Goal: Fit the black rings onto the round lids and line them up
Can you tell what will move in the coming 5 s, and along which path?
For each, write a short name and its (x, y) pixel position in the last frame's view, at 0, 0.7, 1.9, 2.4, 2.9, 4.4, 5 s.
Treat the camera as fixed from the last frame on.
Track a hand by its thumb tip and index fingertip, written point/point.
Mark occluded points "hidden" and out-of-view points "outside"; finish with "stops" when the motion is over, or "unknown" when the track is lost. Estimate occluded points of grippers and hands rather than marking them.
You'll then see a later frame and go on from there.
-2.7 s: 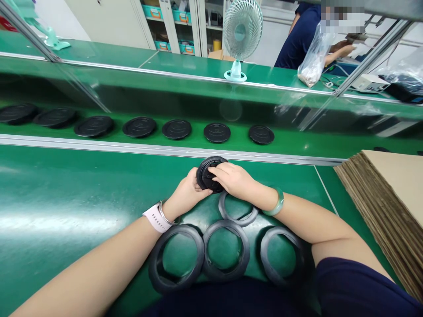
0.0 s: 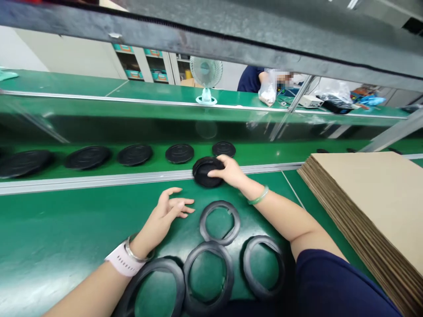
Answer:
black round lid with ring: (208, 172) (256, 148) stops
black plastic ring: (219, 223) (192, 198) hidden hidden (195, 204) (187, 194) (178, 189)
black plastic ring: (264, 268) (264, 268) (264, 268) (264, 268) (270, 274) (207, 259) (207, 259)
left hand: (184, 201)/(183, 192) (188, 204)/(189, 204) unknown
right hand: (212, 172)/(215, 163) (236, 156)/(233, 157) (231, 157)/(230, 158) (272, 195)/(266, 190) (273, 260)/(273, 231) (231, 213)/(234, 196) (181, 275)/(160, 270)

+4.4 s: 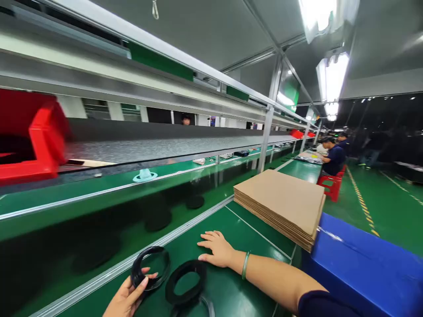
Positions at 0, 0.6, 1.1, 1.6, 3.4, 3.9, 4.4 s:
black plastic ring: (151, 269) (139, 268) (143, 269) (152, 267) (157, 268) (155, 269) (147, 276)
black plastic ring: (186, 283) (186, 283) (186, 283) hidden hidden hidden (187, 265)
left hand: (150, 274)/(150, 267) (137, 274)/(138, 273) (138, 272)/(140, 274) (146, 274)/(147, 273) (167, 288)/(164, 282) (164, 289)/(161, 285) (154, 293)/(148, 283)
right hand: (198, 259)/(196, 244) outside outside unknown

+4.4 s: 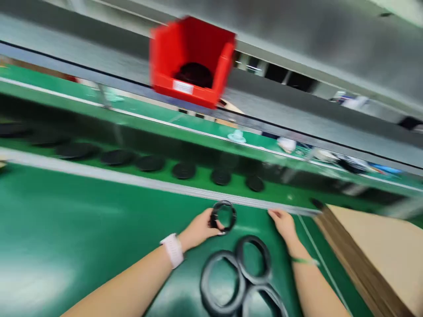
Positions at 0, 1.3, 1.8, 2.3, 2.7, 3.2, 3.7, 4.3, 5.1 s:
black round lid: hidden (298, 202) (252, 200) (219, 217) (219, 216) (219, 217) stops
left hand: (224, 234)/(222, 221) (227, 229)/(222, 221) (226, 229)/(219, 217) (226, 231)/(220, 213) (227, 230)/(220, 213) (227, 231)/(220, 216) (228, 231)/(220, 215) (230, 235)/(222, 209) (225, 218)/(221, 210)

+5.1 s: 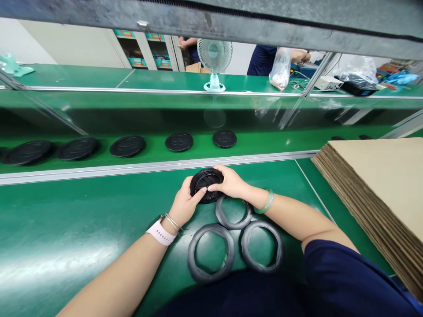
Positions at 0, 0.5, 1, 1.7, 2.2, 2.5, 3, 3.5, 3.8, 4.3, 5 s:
black plastic ring: (207, 185) (208, 186) (208, 185) (265, 141) stops
black plastic ring: (233, 210) (233, 210) (233, 210) (210, 196) (197, 199) (195, 184) (204, 196) (206, 197) stops
black round lid: (207, 185) (208, 186) (208, 185) (265, 141) stops
left hand: (205, 187)/(201, 179) (206, 187)/(202, 180) (205, 188)/(199, 176) (218, 217)/(204, 209) (215, 212)/(214, 200) (200, 197)/(202, 186) (202, 189)/(208, 193) (210, 202)/(211, 195) (213, 214)/(212, 205) (212, 218)/(213, 199) (214, 220)/(212, 196)
right hand: (207, 189)/(210, 175) (205, 191)/(210, 176) (206, 187)/(211, 174) (241, 152)/(241, 146) (243, 153)/(241, 150) (243, 153)/(241, 151) (243, 154)/(239, 152) (242, 155)/(239, 153) (241, 154)/(240, 154) (238, 160)/(238, 158) (239, 160)/(239, 158)

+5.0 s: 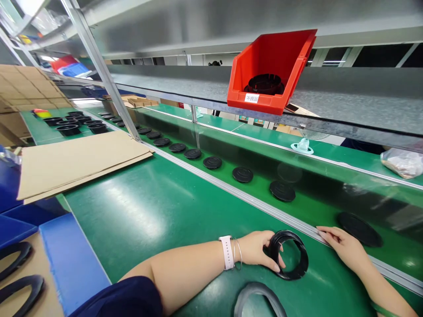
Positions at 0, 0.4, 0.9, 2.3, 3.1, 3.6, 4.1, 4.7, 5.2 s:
left hand: (283, 284)/(281, 252) (285, 286)/(280, 252) (285, 285)/(280, 253) (286, 284)/(280, 253) (279, 265)/(278, 248) stops
right hand: (320, 232)/(317, 230) (320, 232)/(316, 229) (320, 232)/(317, 230) (332, 233)/(323, 228) (336, 235)/(320, 226) (333, 232)/(320, 227) (335, 230)/(324, 226) outside outside

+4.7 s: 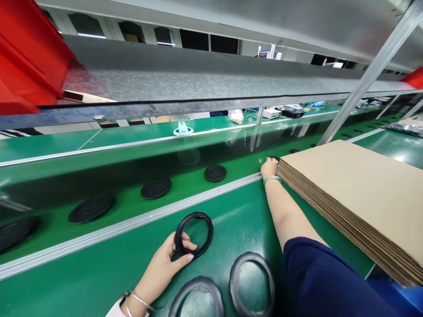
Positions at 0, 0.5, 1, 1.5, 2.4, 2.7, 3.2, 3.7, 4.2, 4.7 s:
black plastic ring: (194, 235) (193, 235) (195, 237) (186, 228) stops
black round lid: (275, 159) (264, 162) (254, 164) (195, 199) (179, 230) stops
left hand: (193, 253)/(188, 239) (193, 252)/(188, 240) (189, 248)/(188, 237) (190, 247)/(177, 238) (192, 246)/(181, 233) (193, 248)/(181, 234) (193, 248)/(180, 234) stops
right hand: (267, 164)/(266, 160) (267, 162)/(267, 161) (255, 163)/(255, 165) (209, 192)/(208, 192) (189, 232)/(188, 230) (190, 232)/(189, 230) (190, 233)/(189, 232) (192, 233)/(189, 232) (190, 234)/(188, 233) (188, 235)/(187, 233)

